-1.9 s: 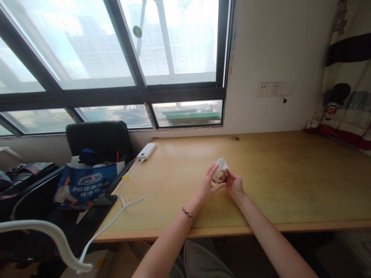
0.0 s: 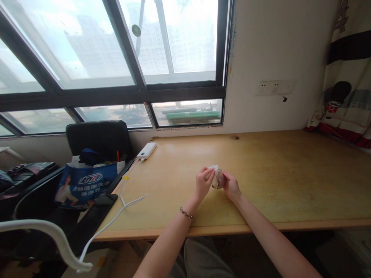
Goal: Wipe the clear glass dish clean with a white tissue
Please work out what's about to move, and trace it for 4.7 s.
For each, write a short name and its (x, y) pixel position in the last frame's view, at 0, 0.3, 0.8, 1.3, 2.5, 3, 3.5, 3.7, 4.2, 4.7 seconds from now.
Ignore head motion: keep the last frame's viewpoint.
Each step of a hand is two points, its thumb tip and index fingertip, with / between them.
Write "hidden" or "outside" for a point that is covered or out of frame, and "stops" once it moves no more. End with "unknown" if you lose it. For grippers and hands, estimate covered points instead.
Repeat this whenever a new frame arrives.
clear glass dish: (219, 179) (220, 176) (220, 178) (228, 172) (221, 175) (221, 178) (222, 177) (221, 176) (223, 174) (219, 176)
white tissue: (214, 172) (213, 170) (213, 168) (219, 172) (222, 176) (213, 168) (218, 172) (213, 169) (220, 173) (211, 170)
left hand: (215, 173)/(217, 171) (213, 171)/(215, 170) (215, 173)/(217, 169) (221, 180)/(224, 177) (225, 185)/(228, 179) (216, 175)/(217, 171) (220, 180)/(223, 176) (217, 177)/(220, 173) (222, 182)/(225, 179) (214, 174)/(217, 173)
right hand: (223, 172)/(220, 172) (226, 170)/(223, 169) (225, 171)/(222, 169) (233, 171)/(232, 168) (227, 172)/(226, 172) (224, 172)/(221, 170) (226, 171)/(224, 170) (226, 172)/(223, 169) (230, 169)/(228, 169) (223, 172)/(222, 175)

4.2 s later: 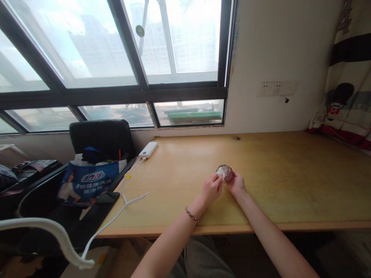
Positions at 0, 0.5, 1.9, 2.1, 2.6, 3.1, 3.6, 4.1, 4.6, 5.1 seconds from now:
clear glass dish: (225, 174) (220, 176) (255, 146) (259, 146) (259, 147) (259, 146) (262, 148) stops
white tissue: (221, 173) (213, 169) (213, 174) (213, 174) (213, 174) (214, 174) (215, 175) (219, 173) (224, 172) (219, 173)
left hand: (223, 182)/(226, 178) (216, 174)/(218, 173) (213, 169)/(215, 171) (213, 169)/(215, 171) (213, 170)/(214, 171) (213, 170)/(215, 171) (218, 175)/(217, 167) (220, 179)/(217, 168) (210, 167)/(219, 172) (213, 171)/(211, 166)
right hand: (231, 169)/(229, 169) (225, 171)/(223, 175) (250, 150)/(252, 150) (254, 149)/(255, 150) (255, 150)/(256, 151) (255, 150)/(257, 146) (218, 173)/(219, 168) (226, 172)/(225, 171) (231, 169)/(233, 169) (226, 173)/(228, 165)

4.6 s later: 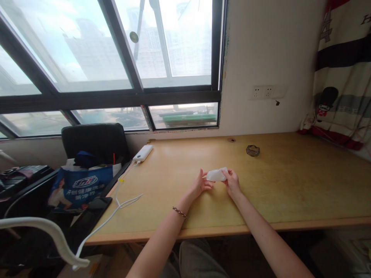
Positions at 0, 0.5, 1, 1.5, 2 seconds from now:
white tissue: (217, 175) (212, 176) (211, 175) (213, 172) (208, 175)
left hand: (203, 170)/(212, 174) (206, 173)/(204, 169) (210, 177)/(210, 172) (206, 176)/(204, 169) (206, 174)/(207, 169)
right hand: (224, 171)/(226, 171) (219, 175)/(221, 168) (217, 176)/(221, 167) (222, 173)/(224, 166) (220, 179)/(217, 177)

